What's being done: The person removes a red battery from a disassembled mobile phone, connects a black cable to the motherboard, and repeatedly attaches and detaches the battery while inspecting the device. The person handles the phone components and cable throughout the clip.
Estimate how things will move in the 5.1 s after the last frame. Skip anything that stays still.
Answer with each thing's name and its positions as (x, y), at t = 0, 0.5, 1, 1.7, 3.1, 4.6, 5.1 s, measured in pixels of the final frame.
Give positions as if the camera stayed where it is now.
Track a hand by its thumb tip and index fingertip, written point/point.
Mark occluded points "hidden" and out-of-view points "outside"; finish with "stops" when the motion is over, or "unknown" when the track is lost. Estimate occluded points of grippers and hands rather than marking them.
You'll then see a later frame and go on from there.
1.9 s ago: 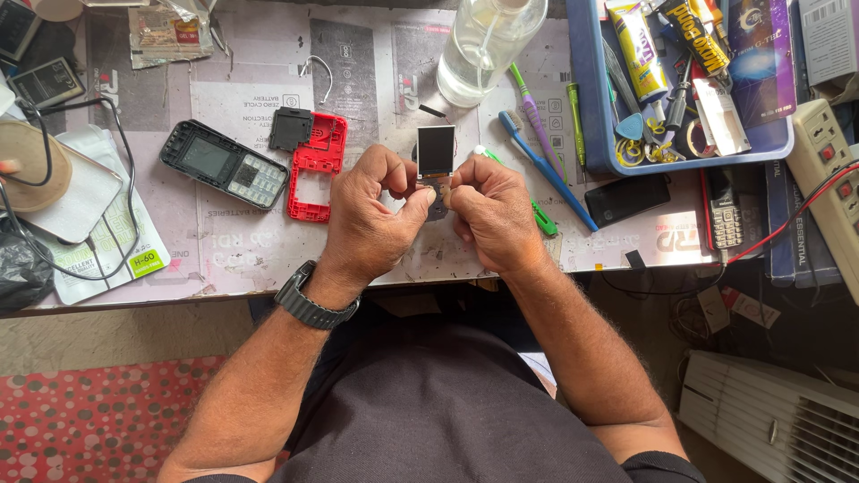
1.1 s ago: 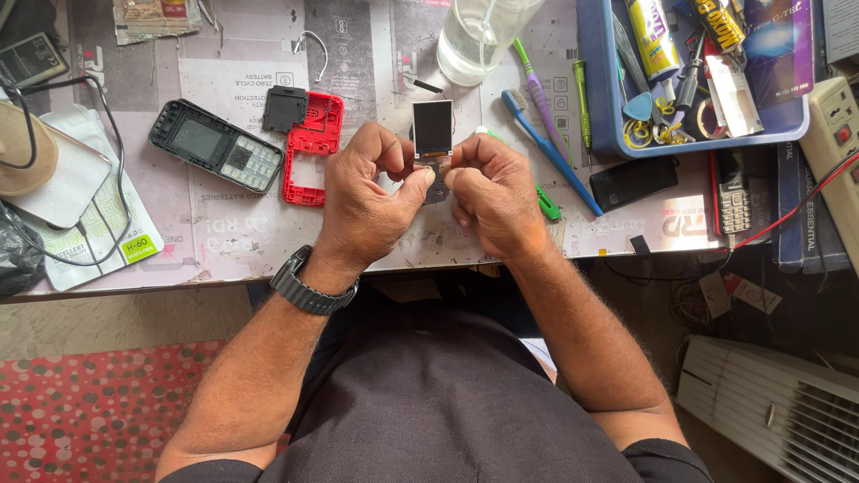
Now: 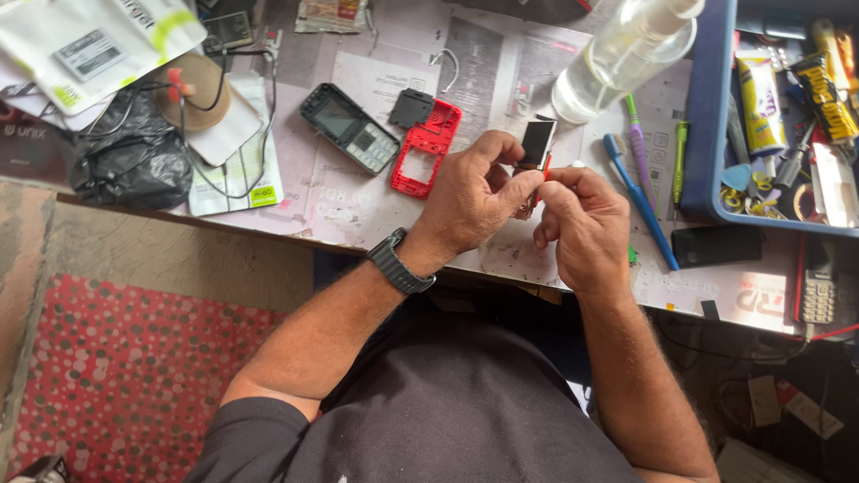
phone motherboard with screen: (532, 166) (503, 162) (503, 164) (486, 174) (487, 174) (440, 165) (430, 165)
red phone battery: (546, 165) (515, 165) (515, 172) (550, 193) (557, 200) (513, 189) (513, 189)
left hand: (540, 178)/(522, 162) (516, 182)/(496, 157) (513, 184)/(496, 161) (490, 170)/(486, 154) (484, 165)/(490, 148) (430, 169)/(433, 156) (416, 167)/(430, 164)
right hand: (547, 187)/(541, 182) (524, 177)/(517, 165) (523, 174)/(514, 158) (569, 185)/(555, 179) (563, 199)/(584, 179) (512, 270)/(543, 258) outside

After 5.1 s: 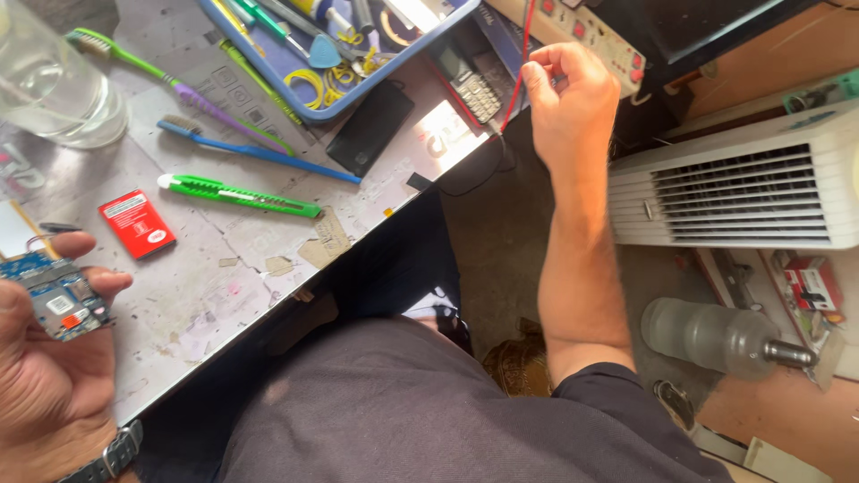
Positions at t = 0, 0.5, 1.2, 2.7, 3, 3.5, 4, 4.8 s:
phone motherboard with screen: (43, 275) (48, 291) (38, 277) (51, 261) (39, 264) (46, 260) (66, 268) (72, 257)
red phone battery: (137, 224) (137, 224) (137, 224) (137, 224) (139, 209) (186, 222) (78, 242) (74, 248)
black charging cable: (476, 185) (492, 171) (489, 176) (203, 223) (150, 192) (205, 185) (115, 183) (143, 232)
left hand: (15, 300)/(51, 269) (11, 301)/(56, 276) (14, 300)/(38, 264) (9, 266)/(23, 237) (3, 266)/(24, 240) (2, 266)/(22, 233) (18, 275)/(55, 231) (16, 261)/(50, 226)
right hand: (527, 54)/(533, 52) (507, 163)/(507, 159) (481, 153)/(487, 147) (181, 249)/(158, 201) (148, 232)/(130, 181) (196, 210)/(190, 184) (89, 224)/(76, 197) (130, 282)/(73, 243)

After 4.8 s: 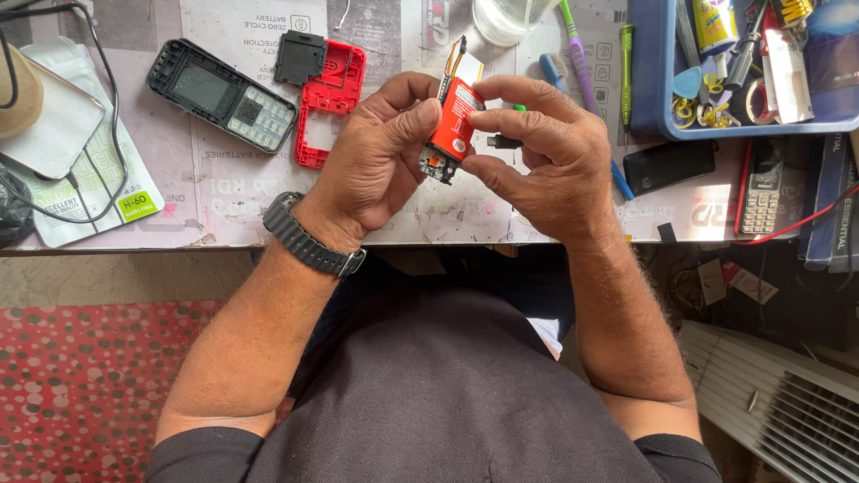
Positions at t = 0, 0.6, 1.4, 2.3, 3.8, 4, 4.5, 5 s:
phone motherboard with screen: (447, 123) (444, 119) (449, 120) (461, 124) (440, 111) (439, 111) (435, 104) (431, 100)
black charging cable: (506, 141) (503, 141) (507, 145) (504, 160) (475, 189) (471, 187) (469, 182) (466, 177)
left hand: (428, 104)/(449, 93) (428, 107)/(444, 93) (436, 112)/(451, 99) (449, 125)/(451, 110) (442, 116)/(415, 115) (443, 115)/(414, 113) (441, 112)/(411, 114) (436, 108)/(404, 110)
right hand: (456, 165)/(468, 117) (461, 163)/(469, 117) (462, 167)/(473, 119) (461, 168)/(481, 115) (461, 192)/(481, 186) (459, 191)/(479, 185) (457, 187)/(479, 179) (452, 181)/(473, 175)

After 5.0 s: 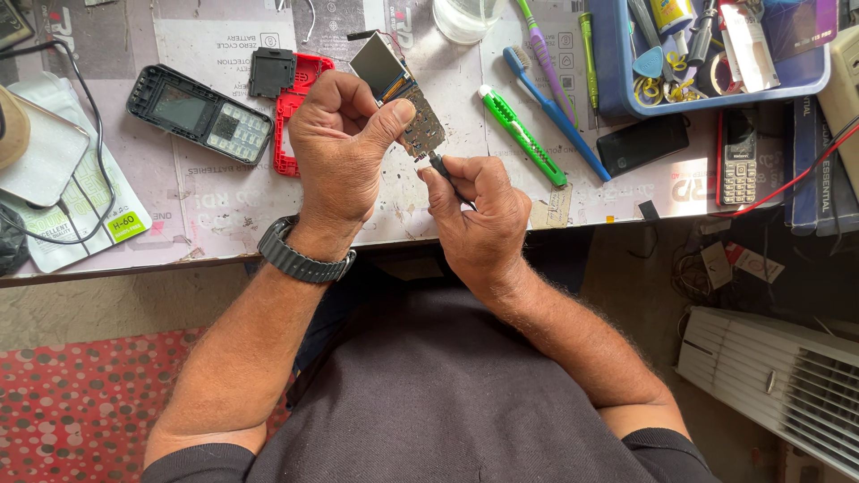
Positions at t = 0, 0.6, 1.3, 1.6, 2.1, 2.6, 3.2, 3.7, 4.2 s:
phone motherboard with screen: (400, 97) (401, 95) (399, 95) (403, 95) (404, 95) (407, 104) (420, 114) (406, 121) (411, 121)
black charging cable: (442, 168) (440, 168) (440, 166) (441, 167) (440, 166) (444, 181) (449, 190) (435, 196) (439, 196)
left hand: (406, 104)/(375, 108) (408, 106)/(377, 107) (406, 107)/(375, 109) (411, 107)/(377, 109) (409, 109)/(378, 110) (414, 115)/(383, 118) (429, 128)/(387, 140) (411, 130)/(368, 153) (418, 134)/(375, 151)
right hand: (428, 173)/(448, 165) (430, 174)/(447, 169) (429, 175)/(445, 168) (431, 177)/(447, 169) (431, 177)/(446, 170) (489, 174)/(510, 155) (522, 177)/(527, 166) (505, 184)/(507, 174) (511, 183)/(505, 172)

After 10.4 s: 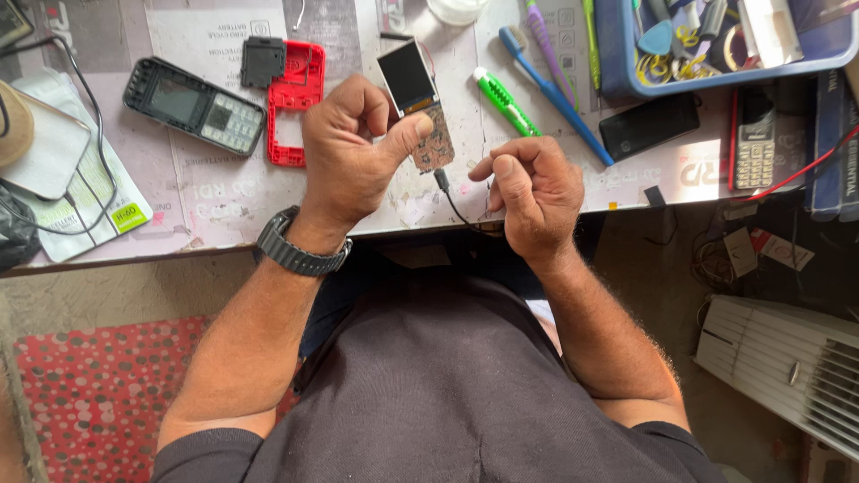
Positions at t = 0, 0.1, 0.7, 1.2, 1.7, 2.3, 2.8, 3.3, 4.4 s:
phone motherboard with screen: (419, 107) (422, 109) (439, 132) (442, 136) (443, 143) (447, 145) (446, 141) (436, 123) (431, 116)
black charging cable: (443, 184) (443, 185) (444, 201) (446, 203) (445, 199) stops
left hand: (426, 123)/(380, 138) (428, 123)/(382, 139) (448, 147)/(396, 155) (452, 151)/(398, 156) (452, 141)/(398, 114) (445, 144)/(400, 106) (445, 142)/(401, 104) (442, 138)/(394, 102) (434, 130)/(385, 96)
right hand: (504, 158)/(498, 160) (498, 157)/(498, 151) (457, 120)/(451, 62) (473, 91)/(461, 77) (459, 149)/(463, 123) (489, 138)/(496, 99) (466, 169)/(469, 122) (475, 118)/(479, 100) (461, 153)/(456, 145)

